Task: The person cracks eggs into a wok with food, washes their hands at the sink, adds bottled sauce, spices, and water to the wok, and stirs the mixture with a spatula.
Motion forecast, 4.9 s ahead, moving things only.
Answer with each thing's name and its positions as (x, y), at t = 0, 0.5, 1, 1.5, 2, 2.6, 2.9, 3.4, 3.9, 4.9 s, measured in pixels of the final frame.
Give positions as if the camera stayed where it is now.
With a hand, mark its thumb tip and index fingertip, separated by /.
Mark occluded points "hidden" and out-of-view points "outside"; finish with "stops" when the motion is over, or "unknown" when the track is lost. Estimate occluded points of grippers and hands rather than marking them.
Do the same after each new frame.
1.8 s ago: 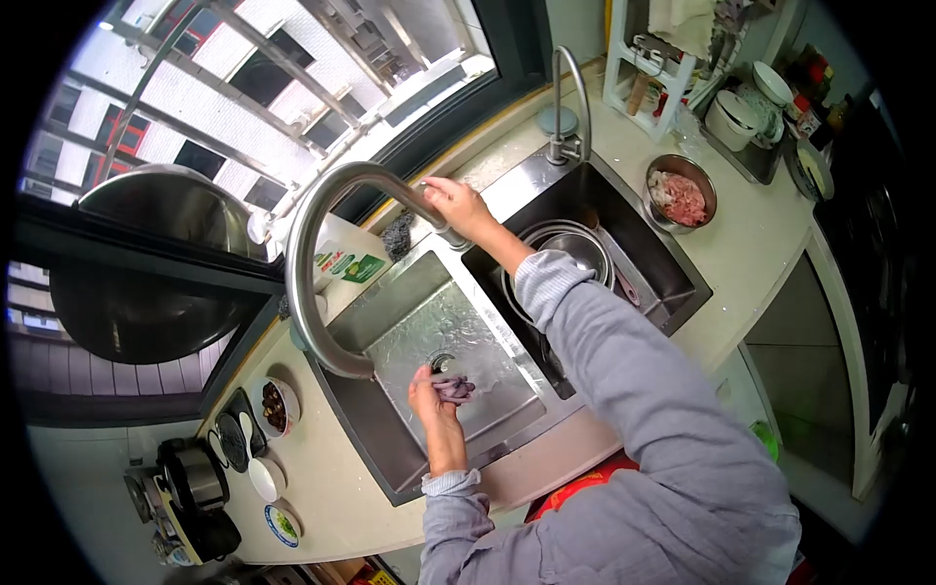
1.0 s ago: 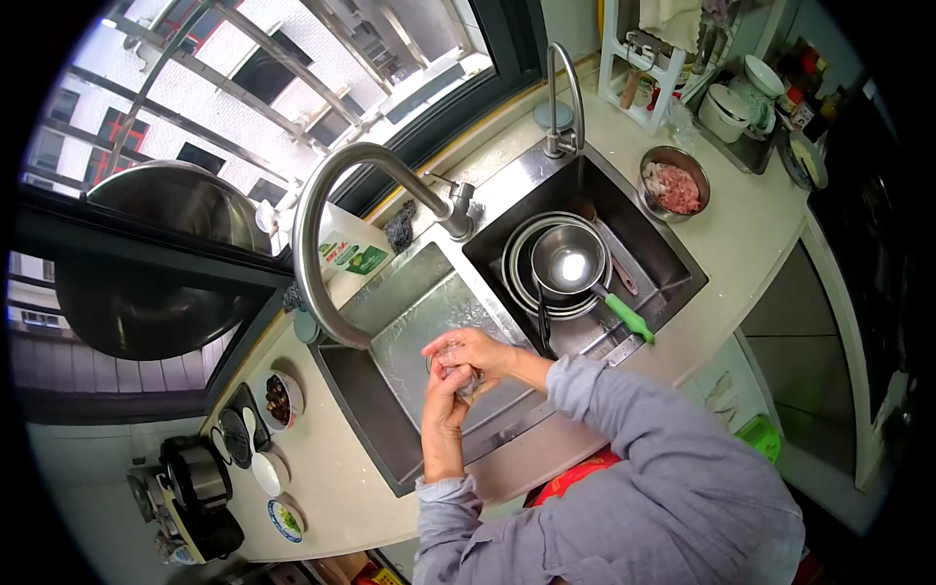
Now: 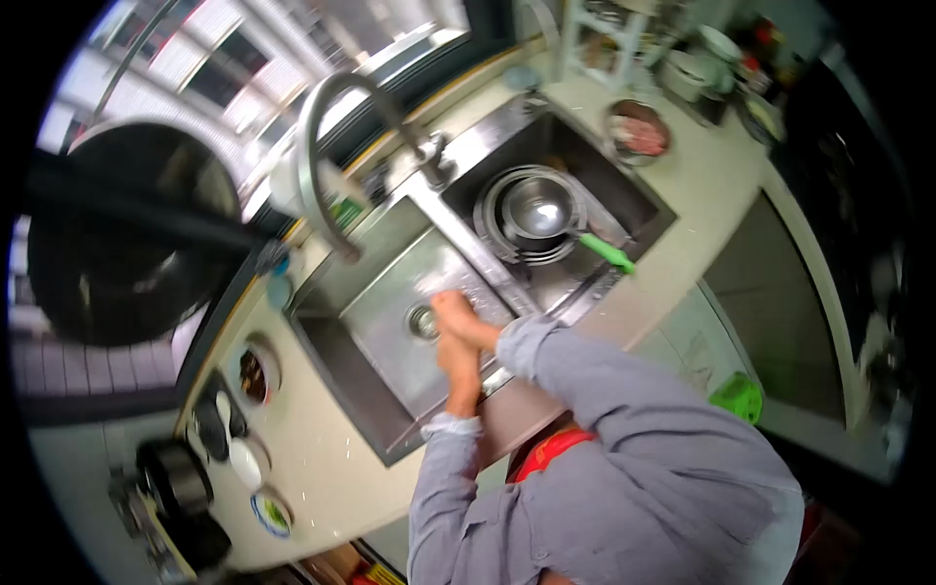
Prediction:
small purple dishcloth: (435, 350) (430, 359) (375, 400) (323, 437) (323, 437) (323, 437) hidden hidden hidden hidden
small black bottle cap: hidden hidden hidden hidden (406, 316) (424, 305) (432, 301) (431, 312) (411, 313) (719, 247)
left hand: (470, 324)/(454, 324) (418, 346)/(432, 339) unknown
right hand: (432, 299)/(435, 312) (456, 350)/(456, 343) unknown

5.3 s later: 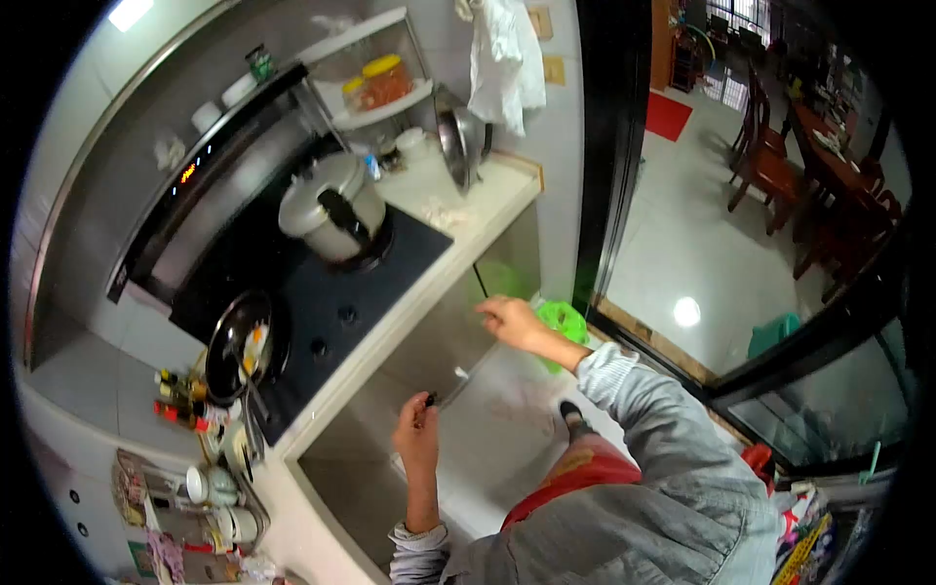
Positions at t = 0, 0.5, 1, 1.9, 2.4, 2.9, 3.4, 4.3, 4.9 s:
small black bottle cap: (430, 399) (440, 119) outside (433, 169) (425, 334) (299, 469) (263, 425) (282, 429) (331, 544)
black wok with steel handle: (240, 347) (240, 347) (240, 347) (240, 347) (240, 347) (240, 347) (233, 350) (221, 353) (221, 353)
long steel ladle spatula: (247, 380) (247, 380) (247, 380) (247, 380) (247, 380) (248, 379) (262, 340) (267, 330) (253, 349)
left hand: (432, 410)/(423, 395) (476, 75)/(471, 68) outside unknown
right hand: (488, 323)/(477, 310) outside outside unknown

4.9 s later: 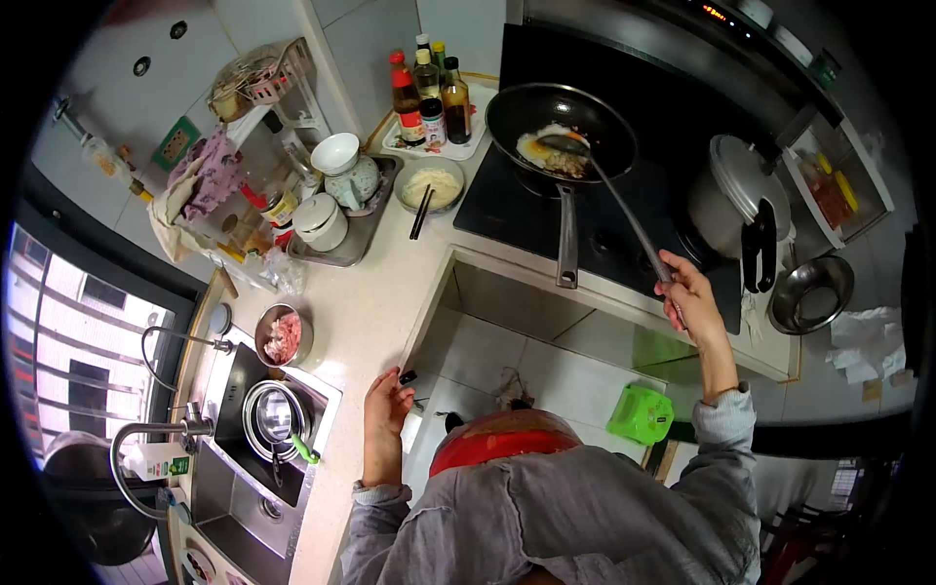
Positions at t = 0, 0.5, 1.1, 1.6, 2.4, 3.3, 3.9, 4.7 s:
small black bottle cap: (407, 377) (417, 364) (513, 319) (577, 269) (489, 261) hidden hidden hidden
dark sauce bottle with orange label: (456, 107) (456, 107) (456, 107) (456, 107) (456, 107) (458, 101) (409, 116) (346, 347)
left hand: (392, 372)/(397, 367) (404, 358)/(407, 352) (499, 307)/(503, 303) (567, 237)/(568, 243) (479, 245)/(479, 244) (465, 69)/(450, 68) (425, 82)/(407, 85) (329, 324)/(314, 316)
right hand: (669, 287)/(663, 255) (677, 295)/(670, 263) (685, 286)/(679, 254) (625, 217)/(621, 208) (605, 246)/(604, 230) (653, 241)/(653, 235) (449, 102)/(438, 66) (311, 341)/(304, 323)

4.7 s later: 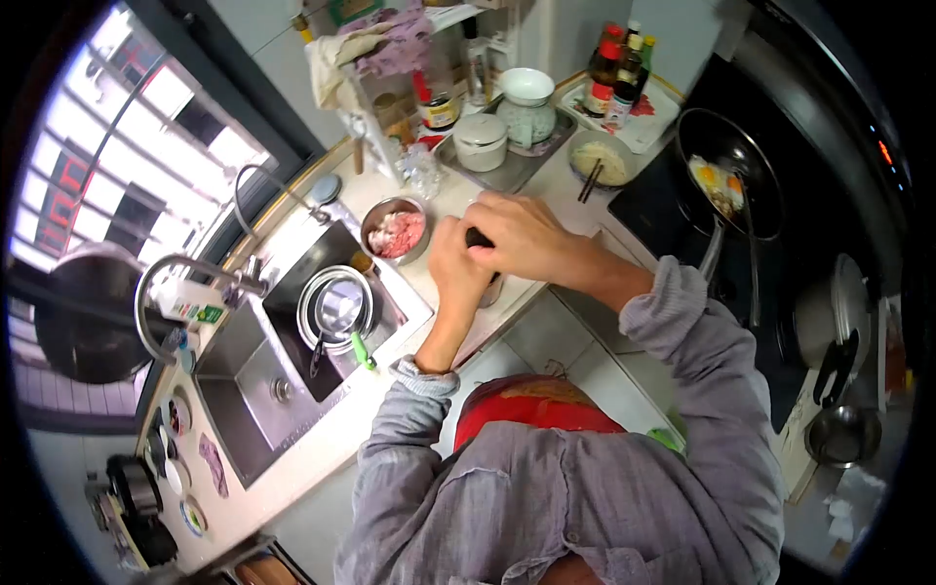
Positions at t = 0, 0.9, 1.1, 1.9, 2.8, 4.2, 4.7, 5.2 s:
small black bottle cap: hidden hidden hidden (751, 172) (744, 171) (753, 166) (776, 94) (664, 3)
long steel ladle spatula: (752, 249) (752, 249) (752, 249) (782, 234) (777, 273) (785, 283) (784, 268) (762, 239)
dark sauce bottle with orange label: (484, 271) (522, 268) (573, 282) (695, 203) (682, 188) (691, 194) (742, 150) (669, 56)
left hand: (493, 240)/(480, 226) (543, 288)/(516, 247) (586, 302)/(570, 257) (712, 221)/(704, 185) (704, 207)/(691, 165) (716, 211)/(705, 177) (759, 171)/(751, 136) (691, 64)/(665, 38)
right hand: (478, 249)/(477, 226) (518, 207)/(523, 199) (584, 230)/(594, 227) (795, 314)/(796, 291) (804, 340)/(793, 317) (808, 348)/(797, 325) (789, 343)/(794, 316) (779, 350)/(789, 308)

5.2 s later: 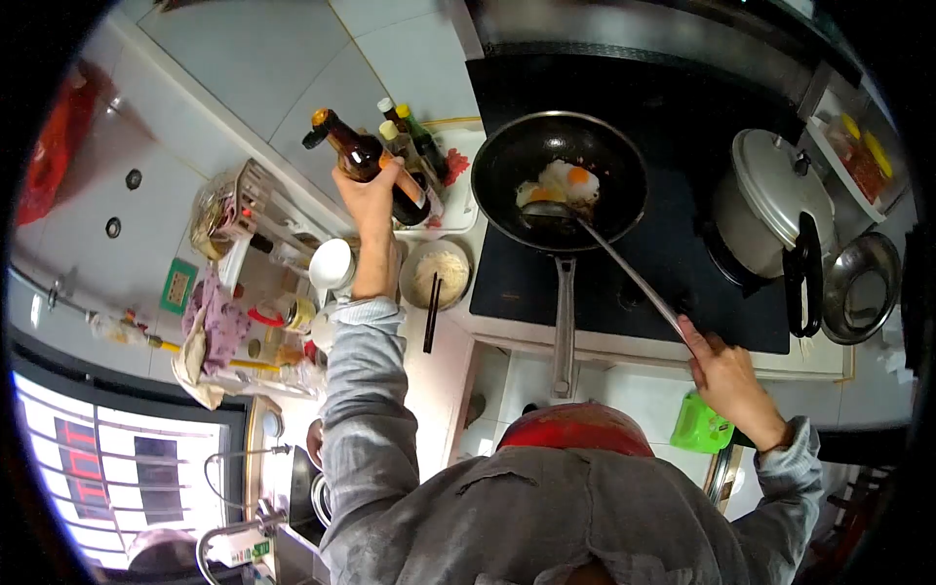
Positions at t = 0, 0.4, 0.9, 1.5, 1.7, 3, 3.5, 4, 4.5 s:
small black bottle cap: (314, 137) (383, 127) (399, 125) (417, 124) stops
long steel ladle spatula: (614, 259) (612, 252) (609, 255) (619, 222) (614, 215) (622, 259) stops
dark sauce bottle with orange label: (377, 171) (422, 153) (443, 163) stops
steel water dipper with green handle: hidden hidden hidden hidden hidden (334, 513) (330, 513) (297, 523) (339, 421)
left hand: (400, 156)/(362, 152) (436, 145)/(405, 136) (457, 155)/(432, 145) (421, 131)/(413, 117) (415, 121)/(421, 114) (367, 524)/(360, 528) (356, 523)/(356, 526) (329, 563)/(327, 559) (346, 535)/(344, 504)
right hand: (700, 368)/(687, 317) (666, 383)/(665, 321) (658, 386)/(657, 326) (650, 335)/(657, 279) (643, 311)/(644, 261) (593, 401)/(582, 392) (503, 485)/(499, 480) (503, 478)/(504, 476) (603, 433)/(603, 427)

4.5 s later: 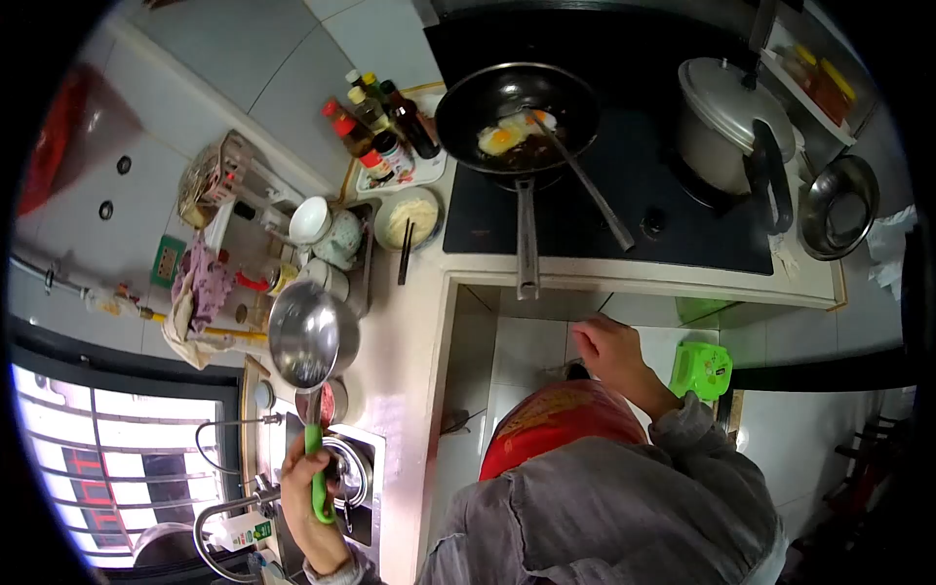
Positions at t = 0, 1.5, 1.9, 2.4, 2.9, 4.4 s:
steel water dipper with green handle: (312, 335) (447, 114) (462, 112) (419, 135) (272, 413) hidden
left hand: (319, 457)/(319, 428) (408, 196)/(410, 185) (428, 183)/(417, 175) (375, 247)/(387, 228) (319, 503)/(311, 481) (375, 443)/(355, 444)
right hand: (579, 337)/(579, 330) (650, 292)/(650, 287) (656, 293)/(655, 290) (644, 302)/(645, 299) (549, 349)/(548, 344) (802, 251)/(798, 245)

